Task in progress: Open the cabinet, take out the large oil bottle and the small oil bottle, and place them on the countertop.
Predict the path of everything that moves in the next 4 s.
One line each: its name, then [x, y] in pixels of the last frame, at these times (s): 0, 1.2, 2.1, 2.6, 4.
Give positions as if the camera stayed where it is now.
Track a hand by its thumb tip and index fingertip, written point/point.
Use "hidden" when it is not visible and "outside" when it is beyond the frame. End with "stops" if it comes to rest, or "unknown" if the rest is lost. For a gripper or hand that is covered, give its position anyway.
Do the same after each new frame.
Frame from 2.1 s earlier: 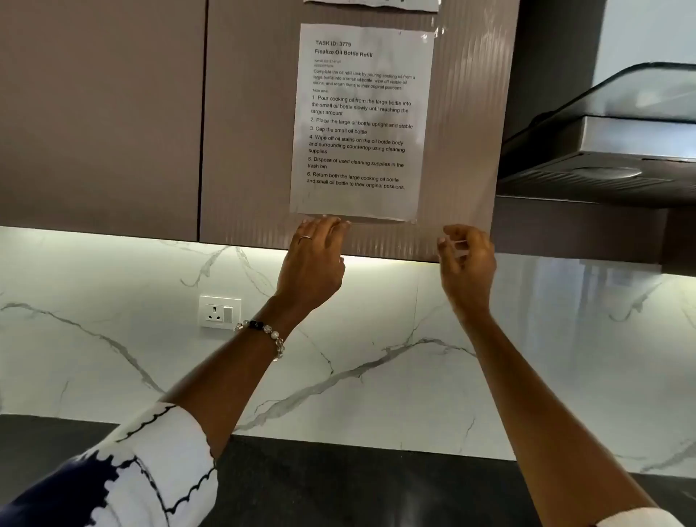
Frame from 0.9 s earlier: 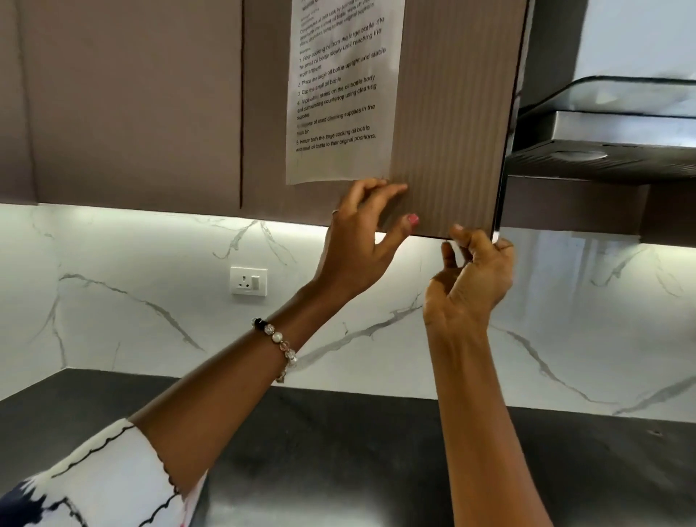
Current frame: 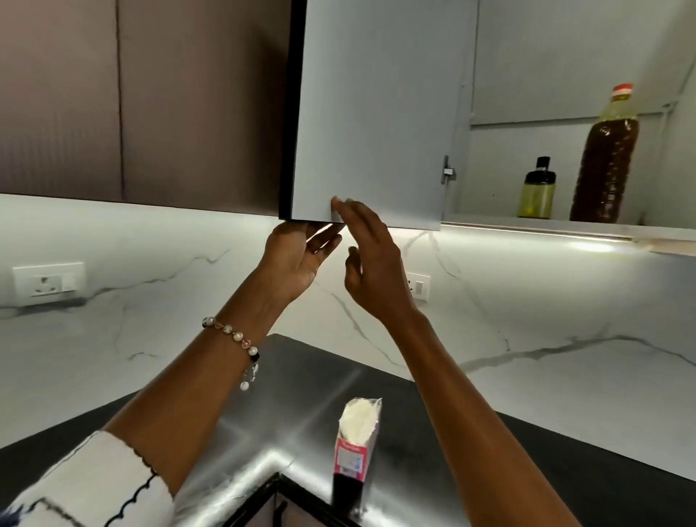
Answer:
brown cabinet door with instruction sheet: [375, 109] [396, 164] stops
large plastic oil bottle: [605, 163] [605, 163] [609, 168] [642, 171] [562, 450]
small glass oil bottle: [536, 200] [536, 200] [543, 202] [550, 212] [495, 468]
red bottle cap: [623, 89] [623, 89] [626, 93] hidden [571, 399]
black dispenser cap: [541, 173] [541, 173] [546, 175] [552, 178] [494, 445]
left hand: [316, 212]/[322, 204] [537, 203]/[541, 204] [560, 204]/[537, 196] [559, 209]/[547, 200] [508, 483]/[495, 449]
right hand: [355, 254]/[344, 200] [630, 206]/[621, 199] [579, 192]/[605, 180] [602, 206]/[632, 183] [533, 474]/[570, 459]

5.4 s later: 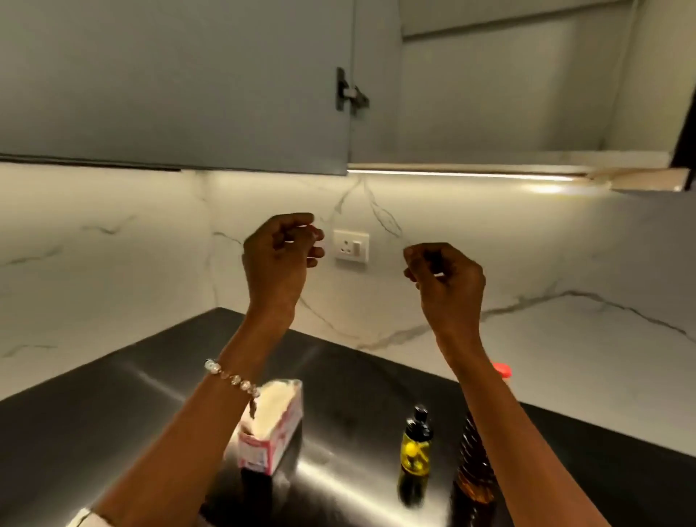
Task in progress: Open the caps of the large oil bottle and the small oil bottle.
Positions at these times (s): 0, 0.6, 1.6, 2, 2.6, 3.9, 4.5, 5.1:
brown cabinet door with instruction sheet: [174, 78] outside outside [525, 19] [507, 67] hidden hidden hidden
large plastic oil bottle: [476, 456] [476, 456] [476, 456] [476, 456] [476, 456] [477, 426] [483, 427] [488, 423]
left hand: [308, 230]/[311, 218] outside [453, 209]/[471, 142] [486, 224]/[507, 169] [481, 231]/[496, 176] [510, 414]/[503, 384] [527, 420]/[506, 386] [523, 416]/[506, 382]
right hand: [412, 252]/[410, 252] [138, 201]/[164, 130] [574, 153]/outside [608, 166]/outside [594, 175]/outside [491, 361]/[504, 366] [497, 367]/[506, 372] [494, 373]/[506, 366]

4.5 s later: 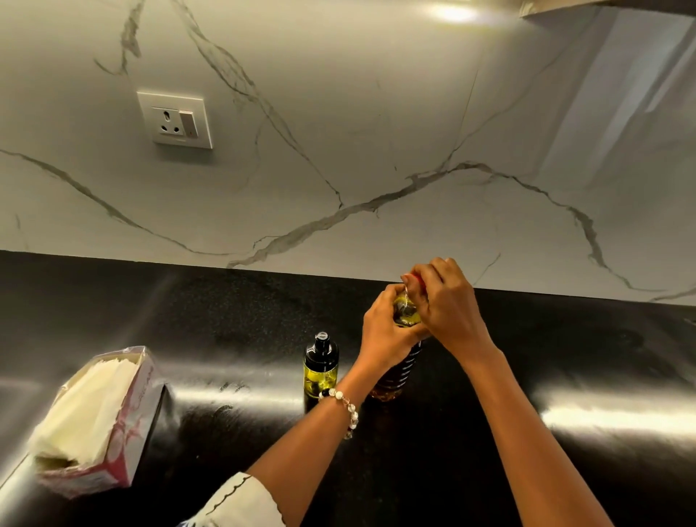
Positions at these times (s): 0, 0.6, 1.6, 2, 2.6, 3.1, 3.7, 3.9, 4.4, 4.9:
right hand: [409, 274]/[416, 274] [405, 279]/[415, 267] [417, 285]/[406, 263] [410, 279]/[409, 268] [409, 280]/[415, 266] [411, 281]/[414, 264] [416, 279]/[414, 268] [406, 279]/[418, 266] [407, 278]/[413, 267] [409, 279]/[413, 272]

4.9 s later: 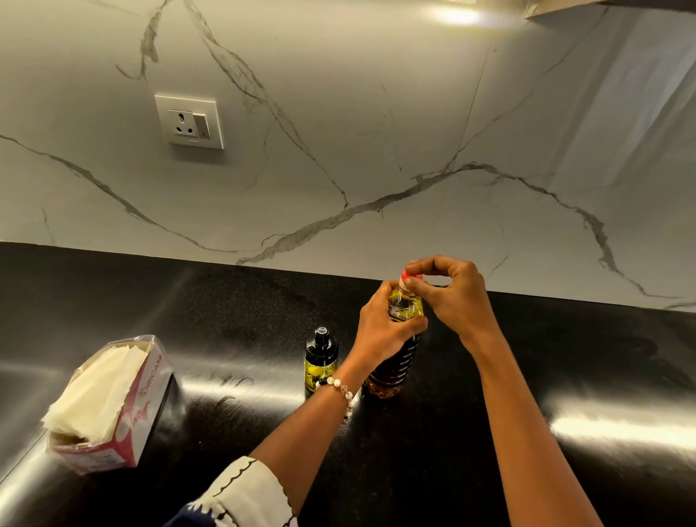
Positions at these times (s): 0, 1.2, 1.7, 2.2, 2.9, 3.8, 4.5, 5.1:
red bottle cap: [411, 275] [412, 273] [413, 274] [413, 274] [436, 363] [428, 416] stops
left hand: [428, 317]/[410, 284] [427, 316]/[408, 279] [429, 320]/[410, 289] [428, 320]/[410, 289] [420, 352]/[380, 307] [318, 378]/[304, 364] [325, 379]/[313, 345] [325, 373]/[317, 348]
right hand: [405, 276]/[409, 269] [398, 276]/[407, 262] [414, 277]/[414, 260] [401, 280]/[406, 267] [433, 373]/[436, 361] [346, 376]/[347, 360] [298, 355]/[316, 336] [300, 358]/[319, 326]

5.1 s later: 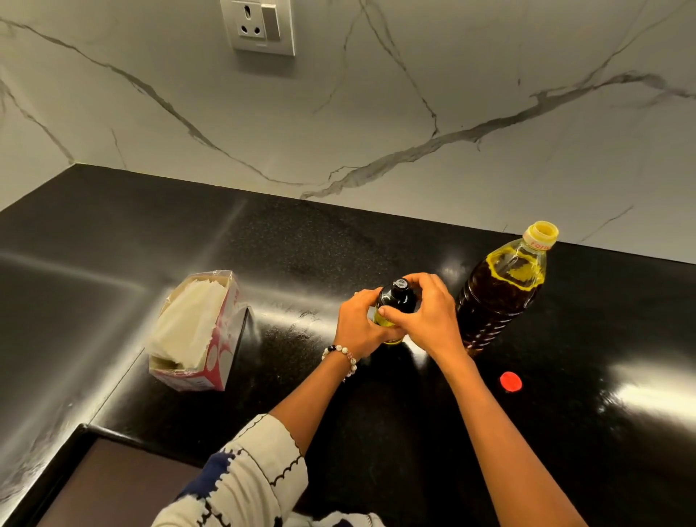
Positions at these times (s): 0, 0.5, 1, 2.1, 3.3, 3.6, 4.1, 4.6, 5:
black dispenser cap: [398, 298] [398, 298] [399, 298] [398, 297] [404, 284] [431, 311] [449, 385] stops
left hand: [408, 328]/[396, 300] [405, 330]/[396, 300] [407, 330]/[396, 301] [404, 330]/[394, 304] [405, 332]/[394, 307] [407, 333]/[394, 304] [408, 334]/[389, 298] [407, 330]/[384, 295] [407, 325]/[381, 291]
right hand: [381, 310]/[403, 278] [385, 314]/[408, 269] [385, 312]/[405, 264] [388, 315]/[405, 267] [388, 296]/[409, 261] [411, 324]/[430, 293] [435, 403]/[459, 364] [486, 328]/[534, 301] [463, 300]/[509, 271]

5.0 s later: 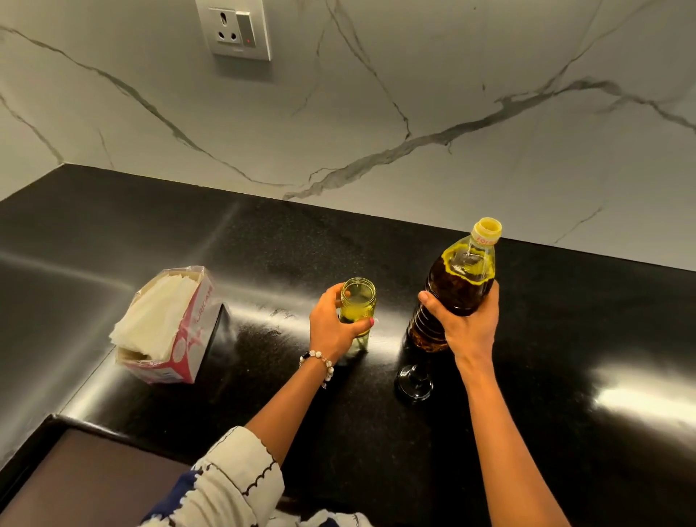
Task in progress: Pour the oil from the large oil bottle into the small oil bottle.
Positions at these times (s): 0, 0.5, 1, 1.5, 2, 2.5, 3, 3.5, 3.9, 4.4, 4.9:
large plastic oil bottle: [455, 293] [455, 292] [445, 290] [444, 294] [452, 286] [464, 278] [469, 274] stops
small glass oil bottle: [356, 311] [357, 311] [353, 307] [353, 273] [345, 269] [346, 273] stops
left hand: [374, 321]/[350, 288] [379, 321]/[352, 289] [375, 316]/[348, 284] [376, 284]/[347, 244] [368, 282]/[336, 239] [368, 287]/[335, 243] stops
right hand: [422, 296]/[469, 268] [425, 289]/[472, 258] [415, 290]/[454, 245] [414, 307]/[431, 250] [424, 304]/[432, 243] [432, 299]/[434, 237] [440, 292]/[434, 235] [441, 295]/[434, 234] stops

